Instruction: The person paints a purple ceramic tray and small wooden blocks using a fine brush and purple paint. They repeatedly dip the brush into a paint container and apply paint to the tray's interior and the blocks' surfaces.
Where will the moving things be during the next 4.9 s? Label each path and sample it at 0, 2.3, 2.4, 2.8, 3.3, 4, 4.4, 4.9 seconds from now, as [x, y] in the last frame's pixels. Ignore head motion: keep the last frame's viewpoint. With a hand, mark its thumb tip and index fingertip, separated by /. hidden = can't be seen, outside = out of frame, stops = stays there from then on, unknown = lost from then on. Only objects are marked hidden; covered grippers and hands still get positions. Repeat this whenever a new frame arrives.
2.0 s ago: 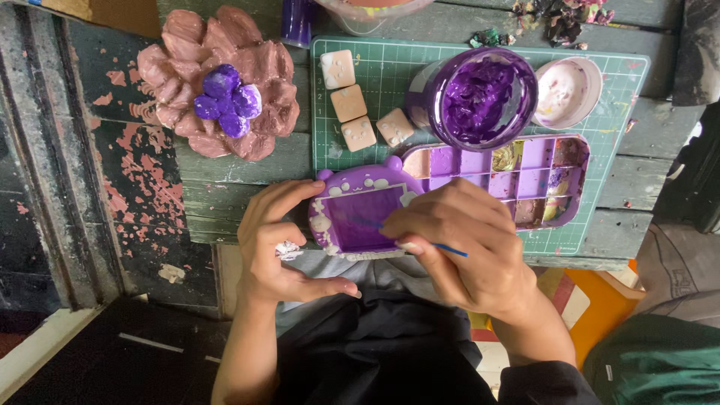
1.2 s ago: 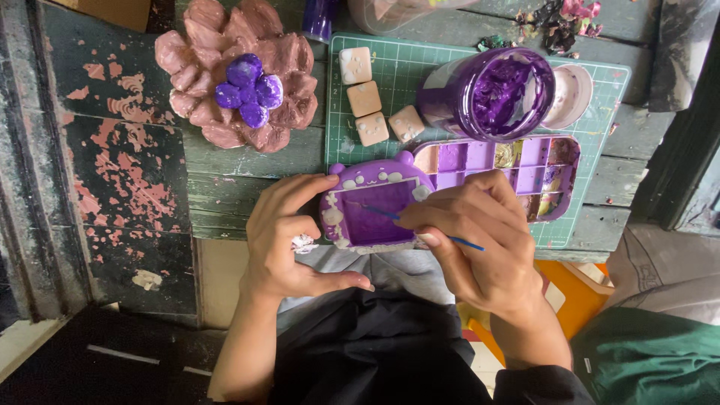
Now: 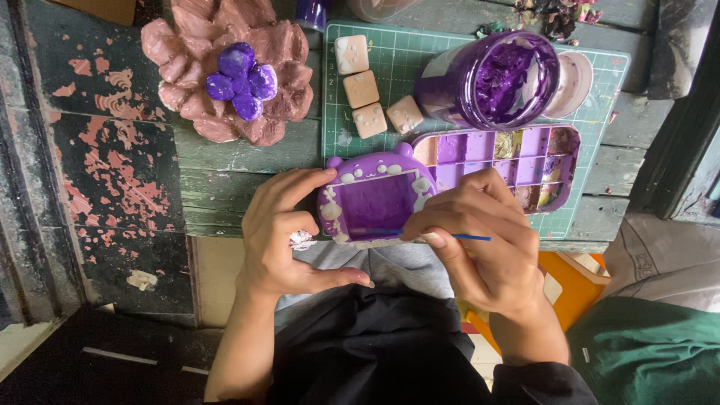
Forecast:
thin blue paintbrush: [419, 234] hidden hidden hidden outside hidden hidden [486, 31]
crumpled white tissue: [300, 240] [279, 241] [277, 241] [271, 248] [271, 249] [278, 247] stops
left hand: [374, 280]/[313, 222] [335, 292]/[280, 225] [337, 294]/[279, 227] [344, 306]/[280, 236] [347, 304]/[281, 237] [347, 297]/[284, 234] stops

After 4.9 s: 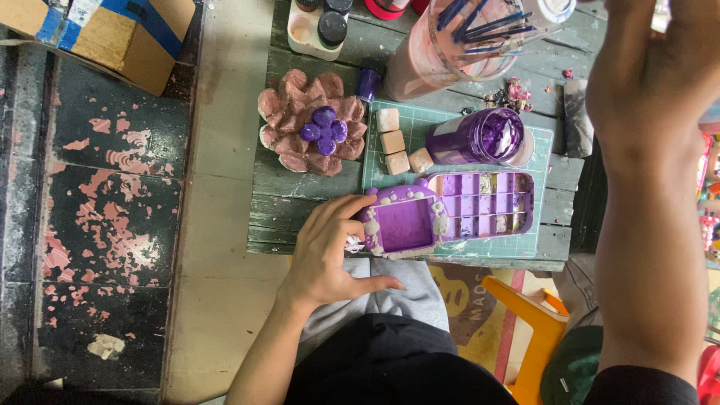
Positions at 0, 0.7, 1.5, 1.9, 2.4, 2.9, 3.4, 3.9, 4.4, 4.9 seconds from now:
thin blue paintbrush: [507, 109] [449, 217] [407, 206] [401, 205] [409, 209] [419, 214] [468, 201] [465, 219] [535, 218] [624, 192]
crumpled white tissue: [353, 243] [353, 247] [354, 247] [354, 248] [354, 247] [353, 247] [355, 244] [353, 238] [335, 235] [334, 214]
left hand: [402, 285]/[363, 230] [400, 284]/[361, 231] [399, 284]/[359, 235] [398, 284]/[358, 234] [399, 283]/[360, 233] [401, 286]/[362, 231] [407, 285]/[365, 230] [398, 279]/[358, 232] [327, 227]/[338, 226] [346, 218]/[334, 195]
right hand: [651, 14]/[626, 12] [436, 222]/[454, 217] [394, 218]/[404, 206] [398, 216]/[409, 204] [406, 222]/[419, 209] [409, 227]/[424, 216] [442, 204]/[451, 203] [458, 221]/[469, 218] [567, 224]/[553, 215] [653, 199]/[641, 190]

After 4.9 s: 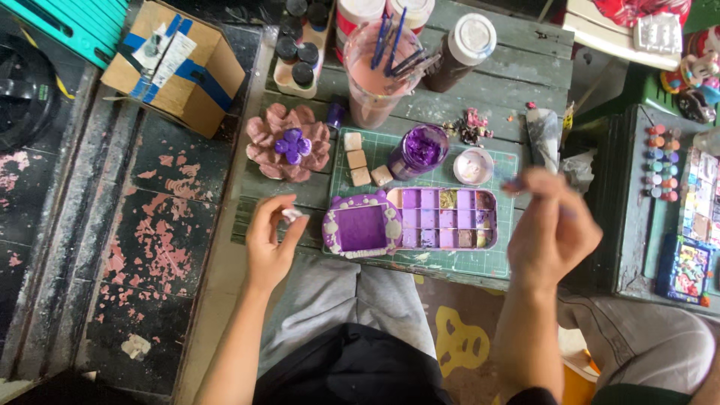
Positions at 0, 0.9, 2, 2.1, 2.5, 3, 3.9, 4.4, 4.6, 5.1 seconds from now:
thin blue paintbrush: [522, 188] [411, 66] [399, 81] [401, 68] [397, 64] [390, 70] [402, 63] [417, 78] [423, 85] [427, 106]
crumpled white tissue: [291, 214] [281, 203] [277, 217] [276, 218] [278, 219] [277, 219] [278, 219] [279, 222] [291, 235] [333, 247]
left hand: [303, 219]/[292, 198] [286, 212]/[274, 187] [285, 215]/[288, 200] [284, 218]/[288, 206] [284, 218]/[290, 208] [284, 218]/[292, 208] [285, 219]/[292, 205] [294, 226]/[295, 212] [312, 233]/[313, 228] [341, 251]/[346, 241]
right hand: [549, 193]/[536, 184] [416, 64]/[414, 61] [403, 82]/[410, 98] [407, 58]/[419, 75] [407, 53]/[404, 44] [402, 63]/[402, 60] [407, 49]/[414, 53] [430, 83]/[425, 78] [448, 117]/[440, 94] [445, 150]/[441, 121]

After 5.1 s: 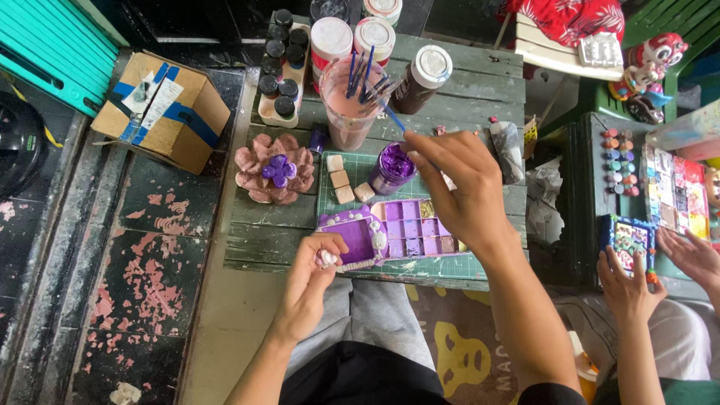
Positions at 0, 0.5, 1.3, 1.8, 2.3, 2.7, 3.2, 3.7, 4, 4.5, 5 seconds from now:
thin blue paintbrush: [397, 121] [399, 123] [398, 131] [432, 280] [392, 293] [387, 307] [390, 315] [390, 317] [389, 310] [392, 311] [399, 322]
crumpled white tissue: [326, 259] [349, 258] [345, 262] [355, 265] [363, 277] [352, 283] [353, 285] [354, 283] [354, 280] [349, 280] [350, 287]
left hand: [334, 262]/[338, 251] [349, 266]/[345, 245] [350, 278]/[345, 250] [358, 281]/[357, 245] [365, 292]/[365, 263] [358, 295]/[363, 278] [356, 295]/[362, 279] [360, 292]/[364, 280] [362, 289]/[364, 279] [356, 290]/[360, 281] [360, 296]/[361, 287]
right hand: [416, 158]/[410, 133] [420, 162]/[413, 139] [423, 159]/[425, 137] [443, 281]/[432, 276] [405, 307]/[400, 298] [398, 319]/[397, 304] [407, 326]/[401, 321] [409, 324]/[396, 330] [403, 319]/[396, 316] [397, 319]/[405, 308] [409, 328]/[411, 325]

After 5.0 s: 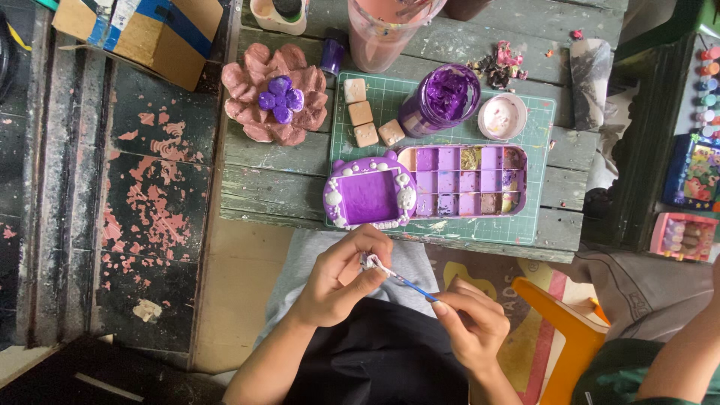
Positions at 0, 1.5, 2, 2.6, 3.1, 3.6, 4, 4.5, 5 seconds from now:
thin blue paintbrush: [423, 292] [423, 298] [431, 298] [423, 300] [427, 298] [605, 293] [598, 144] [568, 134] [563, 138]
crumpled white tissue: [371, 262] [355, 261] [362, 270] [355, 279] [350, 271] [336, 232] [365, 157] [402, 97] [391, 108]
left hand: [383, 274]/[385, 262] [371, 272]/[370, 262] [369, 289]/[372, 259] [373, 286]/[368, 276] [370, 278]/[366, 273] [343, 239]/[348, 228] [403, 183]/[378, 147] [441, 138]/[413, 89] [432, 144]/[401, 96]
right hand: [434, 301]/[437, 298] [439, 312]/[445, 302] [443, 308]/[449, 302] [435, 311]/[440, 302] [462, 323]/[450, 306] [652, 324]/[596, 291] [510, 123]/[554, 88] [481, 136]/[528, 80] [480, 136]/[535, 72]

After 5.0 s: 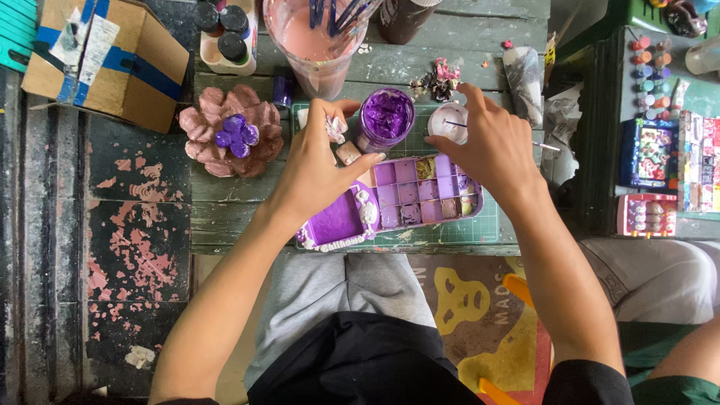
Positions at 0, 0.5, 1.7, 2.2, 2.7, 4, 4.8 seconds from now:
thin blue paintbrush: [501, 135] [518, 215] [424, 175] [426, 178] [477, 206] [487, 231] [493, 261]
crumpled white tissue: [335, 129] [268, 217] [259, 225] [263, 221] [269, 212] hidden [330, 264]
small wooden block with white paint: [304, 117] [304, 117] [304, 117] [304, 117] [304, 117] hidden [352, 245]
left hand: [380, 157]/[342, 118] [309, 212]/[281, 205] [288, 221]/[269, 219] [265, 221]/[272, 216] [271, 209]/[275, 204] [326, 117]/[309, 123] [356, 263]/[360, 228]
right hand: [429, 143]/[466, 80] [555, 224]/[496, 196] [437, 176]/[426, 181] [446, 175]/[434, 183] [543, 190]/[494, 210] [517, 229]/[496, 232] [540, 253]/[508, 266]

